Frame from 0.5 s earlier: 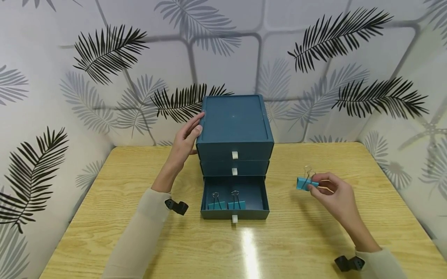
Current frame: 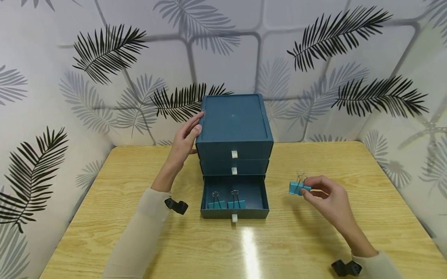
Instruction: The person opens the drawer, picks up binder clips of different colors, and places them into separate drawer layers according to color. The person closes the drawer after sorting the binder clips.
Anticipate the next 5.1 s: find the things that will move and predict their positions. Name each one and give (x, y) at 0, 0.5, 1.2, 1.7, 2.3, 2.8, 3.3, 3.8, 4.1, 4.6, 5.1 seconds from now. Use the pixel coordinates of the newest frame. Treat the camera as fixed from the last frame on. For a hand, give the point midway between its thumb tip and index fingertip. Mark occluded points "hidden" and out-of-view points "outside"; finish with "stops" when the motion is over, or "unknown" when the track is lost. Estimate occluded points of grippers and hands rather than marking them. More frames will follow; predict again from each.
blue binder clip: (299, 188) (286, 192) (266, 192) (255, 192) (250, 193) (250, 196) (248, 196) (250, 194) stops
right hand: (298, 185) (286, 189) (268, 189) (257, 189) (251, 190) (248, 189) (248, 187) (252, 189) (257, 192) (254, 208) (241, 217)

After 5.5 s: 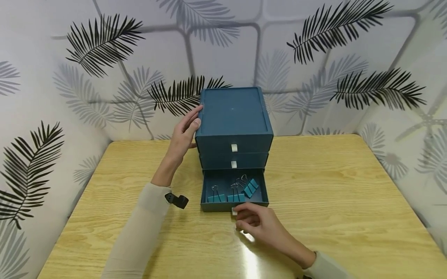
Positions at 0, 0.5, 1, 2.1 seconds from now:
dark blue drawer with white pull tab: (235, 194) (234, 194) (234, 186) (233, 175)
right hand: (235, 211) (233, 206) (232, 195) (233, 176)

